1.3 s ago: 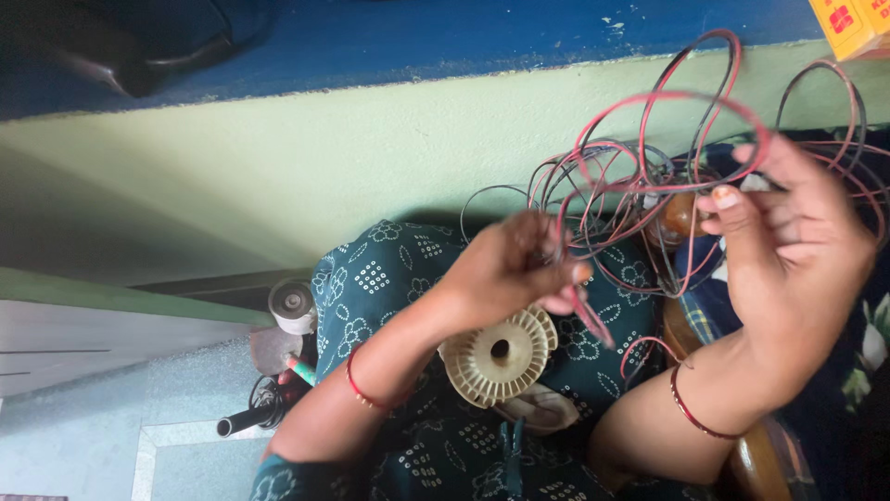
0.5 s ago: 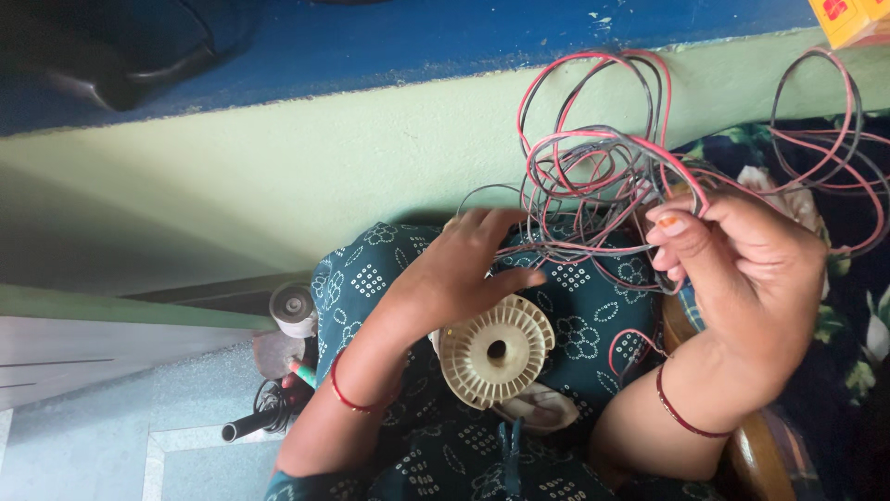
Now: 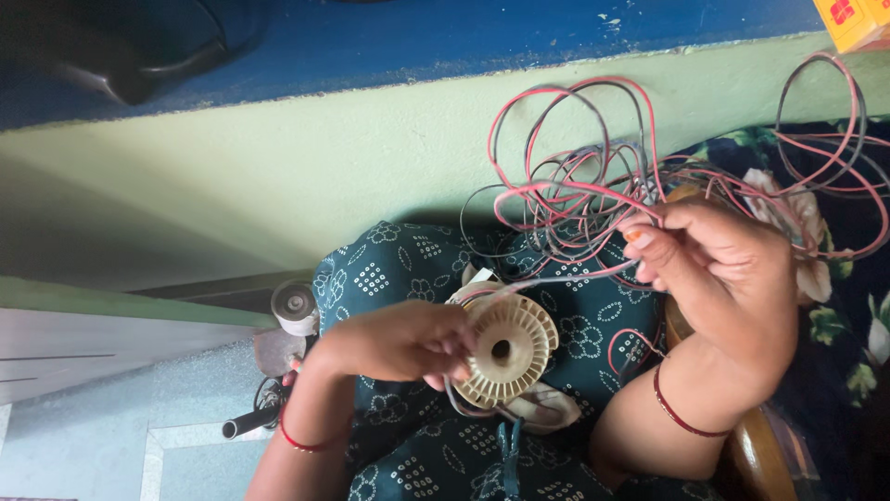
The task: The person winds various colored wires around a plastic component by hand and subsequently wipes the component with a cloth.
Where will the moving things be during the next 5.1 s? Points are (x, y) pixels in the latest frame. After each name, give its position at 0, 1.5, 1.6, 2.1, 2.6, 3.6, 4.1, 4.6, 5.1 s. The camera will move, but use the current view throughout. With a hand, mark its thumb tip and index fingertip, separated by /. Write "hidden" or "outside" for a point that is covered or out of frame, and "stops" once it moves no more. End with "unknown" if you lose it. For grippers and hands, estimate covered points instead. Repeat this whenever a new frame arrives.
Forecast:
tangled bundle of colored wires: (584, 188) (592, 170) (588, 170) (565, 194) (622, 186) (589, 178) (555, 171) (597, 169) (608, 173)
left hand: (461, 366)/(467, 353) (524, 272)/(509, 226) (491, 281)/(485, 252) (501, 362)/(507, 357) (648, 160)/(621, 144) (494, 284)/(487, 257) (465, 378)/(464, 367) (622, 178)/(602, 169) (692, 116)/(657, 79)
right hand: (642, 235)/(637, 222) (628, 212)/(626, 208) (620, 218)/(618, 214) (624, 249)/(614, 232) (754, 198)/(840, 150) (653, 196)/(655, 196) (616, 224)/(613, 216) (718, 191)/(764, 137) (602, 215)/(592, 215)

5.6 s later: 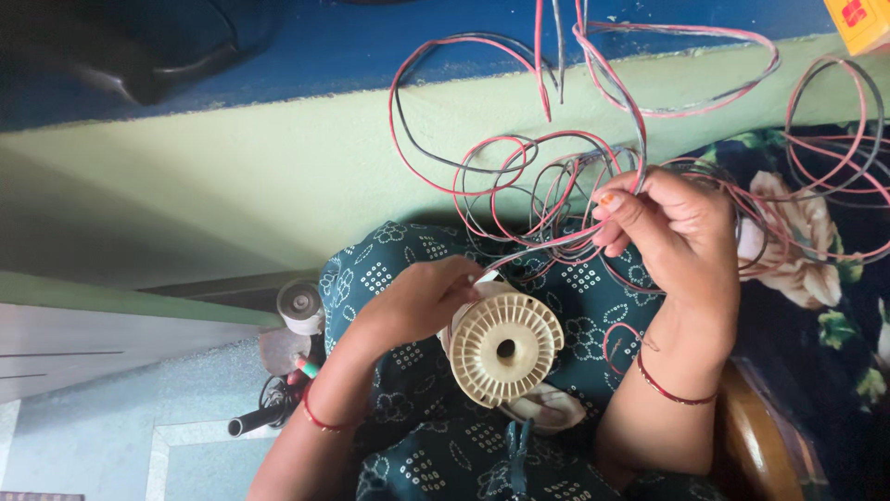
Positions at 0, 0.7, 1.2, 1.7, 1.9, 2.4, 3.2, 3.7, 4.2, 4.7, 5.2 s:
tangled bundle of colored wires: (570, 174) (558, 179) (602, 150) (593, 178) (586, 179) (593, 177) (589, 188) (573, 188) (544, 201) (554, 192) (560, 192)
left hand: (476, 291)/(478, 272) (543, 287)/(542, 285) (633, 181)/(619, 155) (499, 283)/(468, 278) (479, 289)/(462, 270) (471, 249)/(464, 228) (451, 259)/(452, 244) (472, 290)/(470, 274) (491, 382)/(485, 366) (548, 288)/(538, 282) (542, 158)/(536, 141)
right hand: (608, 194)/(600, 195) (657, 177)/(656, 157) (582, 250)/(581, 238) (607, 204)/(604, 202) (592, 210)/(588, 207) (637, 197)/(630, 197) (622, 194)/(618, 195) (614, 201)/(610, 196) (596, 211)/(586, 191) (638, 190)/(648, 142) (567, 229)/(562, 228)

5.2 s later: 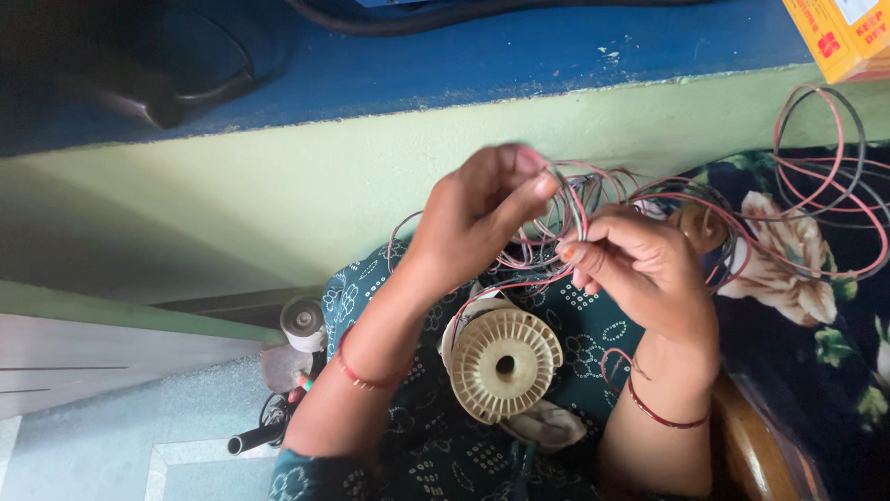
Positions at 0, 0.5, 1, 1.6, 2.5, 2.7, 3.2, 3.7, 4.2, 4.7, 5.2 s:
tangled bundle of colored wires: (563, 216) (529, 222) (521, 232) (530, 218) (507, 241) (506, 241) (538, 212) (531, 212) (504, 222) (486, 249) (509, 237)
left hand: (546, 184)/(540, 168) (460, 316)/(463, 302) (510, 421)/(515, 418) (506, 211)/(505, 202) (450, 385)/(447, 380) (494, 403)/(493, 398) (559, 224)/(549, 217) (528, 251)/(525, 231) (484, 310)/(492, 292) (473, 398)/(470, 389) (536, 306)/(528, 305)
right hand: (570, 251)/(565, 250) (565, 243)/(563, 242) (568, 265)/(563, 266) (570, 271)/(565, 230) (523, 282)/(521, 281) (569, 268)/(562, 263) (625, 242)/(628, 195) (581, 242)/(577, 240) (590, 239)/(585, 234) (532, 257)/(525, 247) (596, 235)/(625, 159)

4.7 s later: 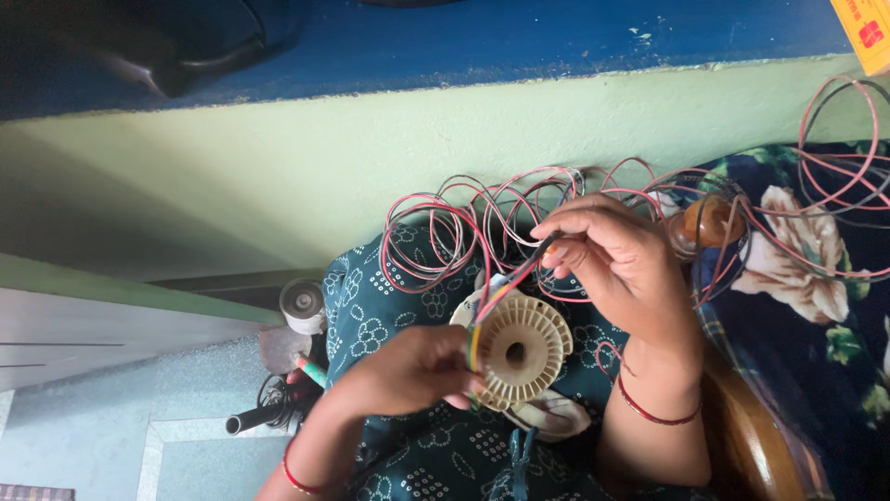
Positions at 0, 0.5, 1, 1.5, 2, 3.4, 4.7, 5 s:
tangled bundle of colored wires: (501, 234) (526, 222) (524, 223) (534, 219) (527, 218) (492, 239) (501, 214) (493, 217)
cream ribbed plastic spool: (515, 354) (515, 354) (500, 299) (504, 296) (507, 294) (515, 362) stops
left hand: (480, 384)/(477, 375) (549, 294)/(540, 293) (555, 270)/(538, 266) (560, 271)/(550, 260) (543, 268)/(515, 247) (457, 382)/(467, 379) (488, 271)/(491, 269) (477, 314)/(478, 303)
right hand: (550, 243)/(543, 232) (620, 223)/(657, 144) (610, 264)/(601, 208) (610, 273)/(641, 247) (568, 263)/(580, 236) (541, 271)/(533, 258) (534, 259)/(538, 247) (531, 260)/(536, 256)

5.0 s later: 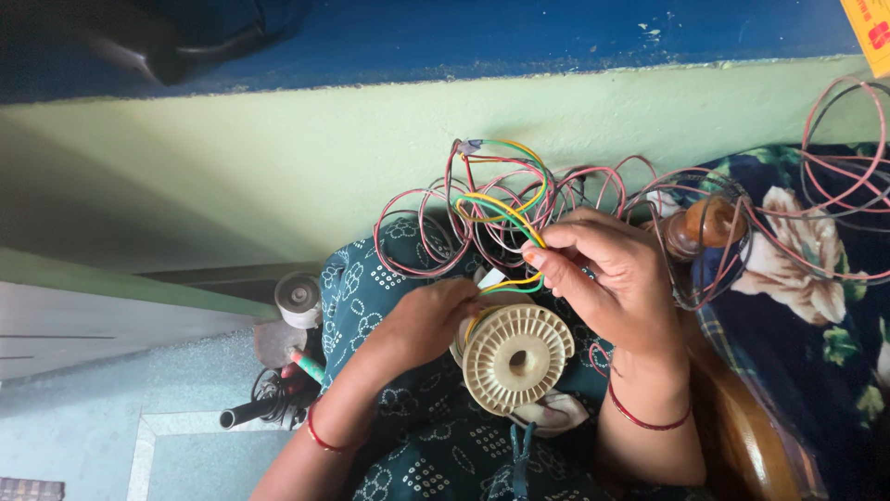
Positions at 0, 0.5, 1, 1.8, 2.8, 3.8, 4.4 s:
tangled bundle of colored wires: (494, 212) (486, 234) (512, 200) (493, 209) (504, 228) (488, 211) (484, 236)
left hand: (477, 310)/(477, 299) (501, 414)/(510, 414) (529, 251)/(539, 270) (487, 304)/(485, 286) (566, 345)/(569, 339) (464, 305)/(454, 292) (506, 409)/(521, 407)
right hand: (533, 256)/(538, 252) (530, 278)/(530, 269) (626, 234)/(639, 179) (549, 265)/(550, 257) (616, 277)/(614, 251) (582, 242)/(577, 233) (576, 246)/(567, 239)

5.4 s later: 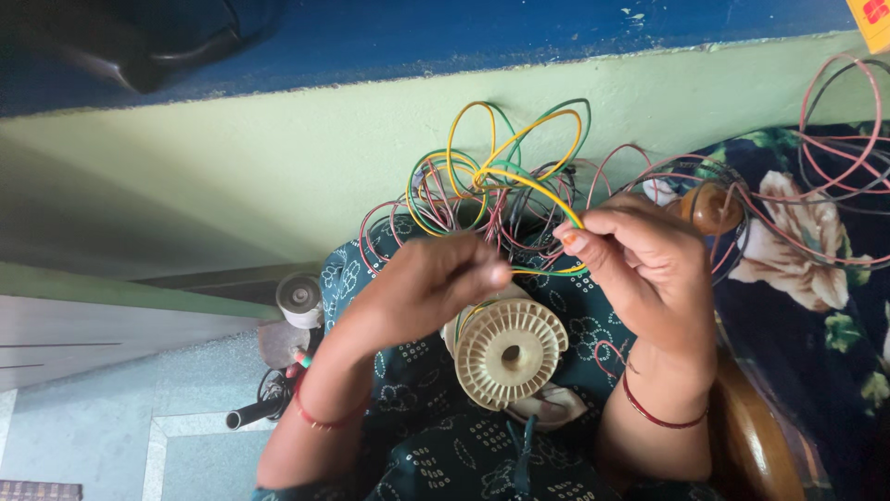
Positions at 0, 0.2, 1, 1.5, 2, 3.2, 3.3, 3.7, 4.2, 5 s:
tangled bundle of colored wires: (494, 188) (488, 193) (475, 210) (498, 210) (481, 163) (453, 230) (468, 228) (455, 170) (446, 202) (446, 231)
left hand: (505, 280)/(491, 278) (447, 317)/(441, 312) (473, 388)/(464, 390) (570, 315)/(565, 319) (505, 189)/(504, 190) (523, 379)/(516, 378) (539, 349)/(533, 354) (509, 205)/(501, 207) (465, 294)/(447, 297) (478, 380)/(476, 380)
right hand: (572, 237)/(572, 227) (576, 233)/(574, 228) (550, 246)/(557, 241) (634, 221)/(645, 198) (547, 255)/(556, 230) (585, 255)/(584, 234) (604, 247)/(606, 220) (584, 257)/(613, 166) (592, 224)/(568, 215) (536, 259)/(526, 253)

